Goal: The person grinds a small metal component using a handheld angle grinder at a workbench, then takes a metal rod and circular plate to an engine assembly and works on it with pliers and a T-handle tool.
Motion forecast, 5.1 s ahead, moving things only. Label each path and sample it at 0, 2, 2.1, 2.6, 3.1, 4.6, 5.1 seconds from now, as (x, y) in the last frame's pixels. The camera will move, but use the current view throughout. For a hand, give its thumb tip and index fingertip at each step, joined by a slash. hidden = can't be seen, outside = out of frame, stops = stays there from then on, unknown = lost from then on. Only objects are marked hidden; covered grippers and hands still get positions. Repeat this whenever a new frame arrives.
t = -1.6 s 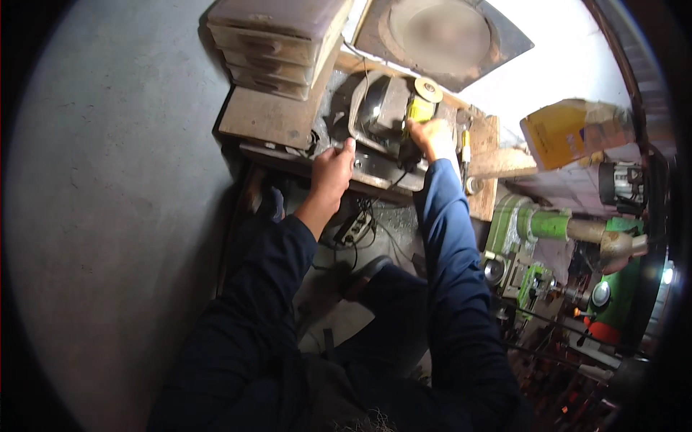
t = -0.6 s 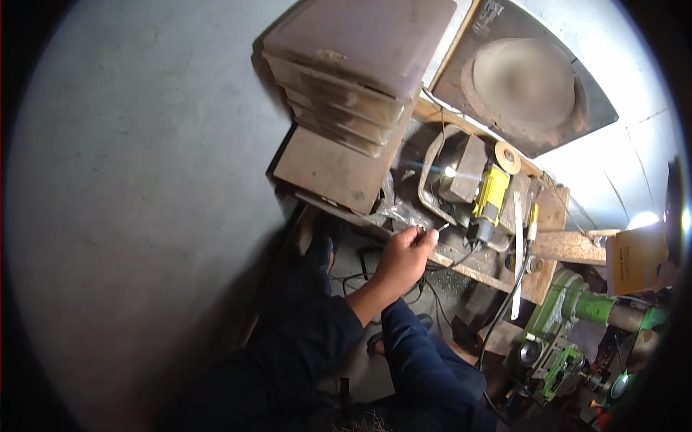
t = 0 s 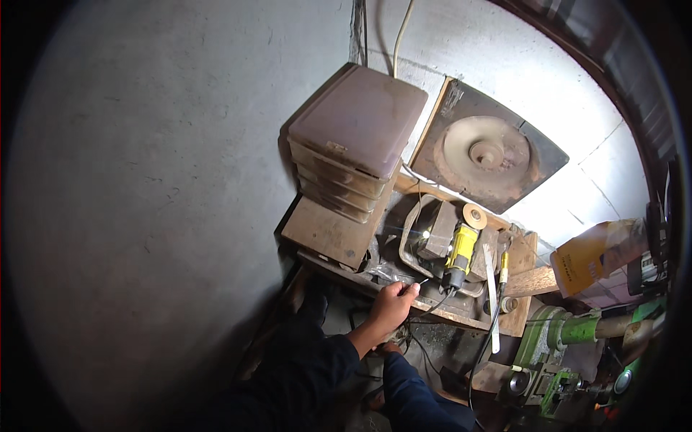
thin bent metal rod: (423, 282) hidden hidden hidden outside hidden hidden
left hand: (417, 284)/(415, 295) outside outside outside (552, 333)/(551, 311) unknown
right hand: (375, 348)/(386, 348) (406, 423)/(409, 422) outside outside outside unknown

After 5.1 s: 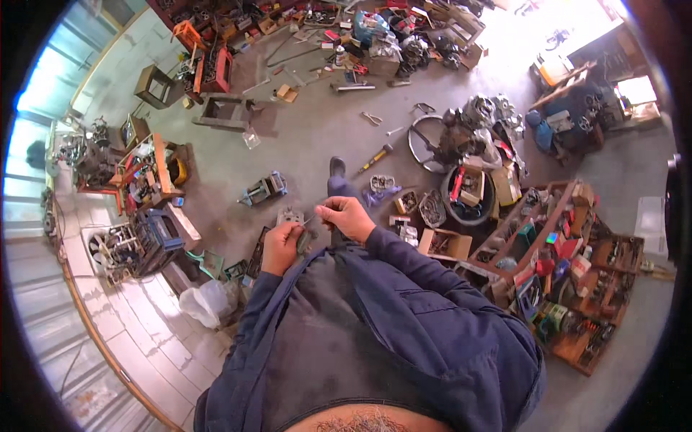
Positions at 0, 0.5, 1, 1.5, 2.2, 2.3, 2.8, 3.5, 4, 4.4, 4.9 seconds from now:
thin bent metal rod: (305, 222) (246, 139) (299, 100) (299, 120) (291, 122) (296, 121) (294, 14) (178, 18) (138, 71) (121, 77) (108, 79)
metal pliers: (372, 118) (372, 118) (372, 118) (372, 118) (360, 128) (349, 119) (345, 32) (200, 6) (149, 62) (134, 73) (119, 77)
left hand: (301, 230)/(301, 228) (252, 135)/(252, 143) (292, 100)/(288, 107) (296, 118)/(294, 122) (290, 121)/(286, 125) (296, 120)/(292, 126) (293, 17)/(292, 23) (177, 25)/(183, 28) (138, 78)/(148, 76) (122, 84)/(130, 80) (109, 86)/(116, 80)
right hand: (319, 209)/(318, 212) (364, 112)/(366, 116) (392, 136)/(395, 139) (371, 129)/(374, 130) (357, 134)/(360, 139) (348, 125)/(351, 130) (354, 41)/(351, 41) (218, 2)/(198, 8) (155, 60)/(155, 60) (136, 74)/(135, 72) (129, 76)/(122, 82)

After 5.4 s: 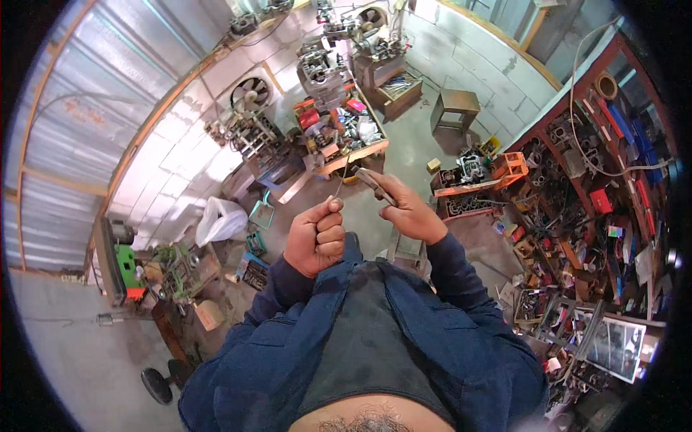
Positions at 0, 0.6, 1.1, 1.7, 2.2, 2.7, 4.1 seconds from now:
thin bent metal rod: (342, 179) (334, 104) (344, 78) (384, 48) (416, 9) (403, 4) (340, 21)
metal pliers: (374, 186) (364, 117) (371, 97) (404, 62) (427, 18) (413, 14) (403, 21)
left hand: (328, 197)/(330, 205) (321, 112)/(328, 121) (326, 85)/(331, 92) (370, 52)/(376, 61) (409, 12)/(415, 18) (396, 5)/(402, 8) (346, 17)/(345, 18)
right hand: (387, 211)/(366, 170) (373, 141)/(365, 106) (371, 115)/(367, 90) (402, 68)/(397, 63) (419, 19)/(425, 22) (417, 23)/(407, 18) (415, 24)/(406, 27)

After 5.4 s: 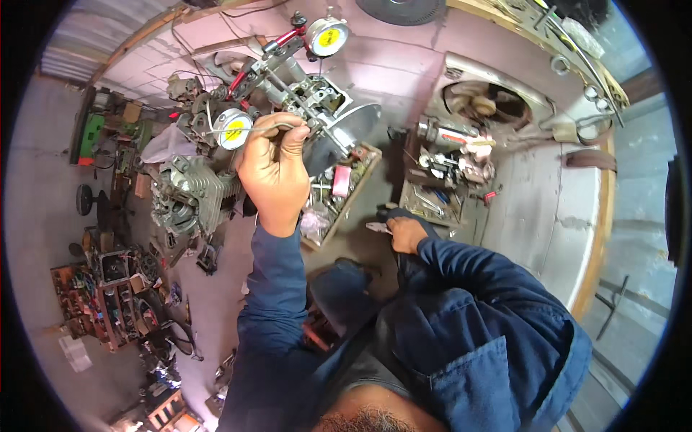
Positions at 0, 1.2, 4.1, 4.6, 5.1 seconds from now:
metal pliers: (381, 228) (445, 217) hidden hidden hidden
left hand: (301, 123)/(296, 120) (272, 93)/(275, 93) unknown
right hand: (396, 236)/(394, 227) (442, 215)/(446, 211) (453, 250)/(450, 242) (455, 290)/(456, 292) (451, 289)/(451, 291)

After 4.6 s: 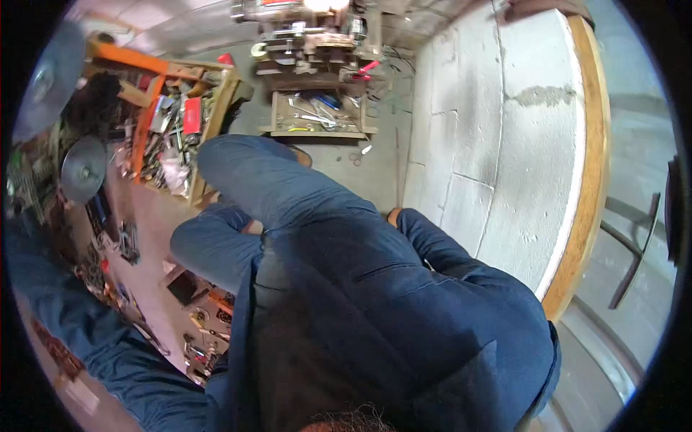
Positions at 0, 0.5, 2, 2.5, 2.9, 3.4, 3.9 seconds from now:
long T-handle wrench: hidden hidden hidden (104, 218) (43, 233) (30, 224) hidden

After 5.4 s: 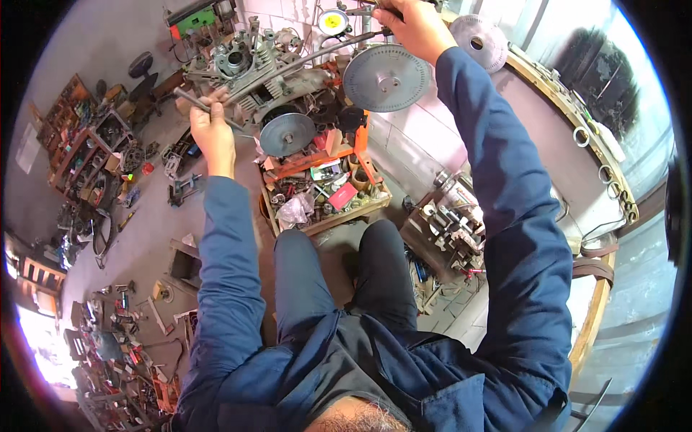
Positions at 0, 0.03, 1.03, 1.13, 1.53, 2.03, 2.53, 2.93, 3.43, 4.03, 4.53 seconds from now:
left hand: (223, 100)/(220, 99) (219, 99)/(216, 99) (208, 109)/(229, 97) (216, 113)/(233, 98) (234, 117)/(239, 101) (239, 109)/(238, 100) (205, 105)/(215, 95) (201, 112)/(227, 100) (203, 101)/(206, 80) (174, 100)/(200, 94) (192, 101)/(217, 92)

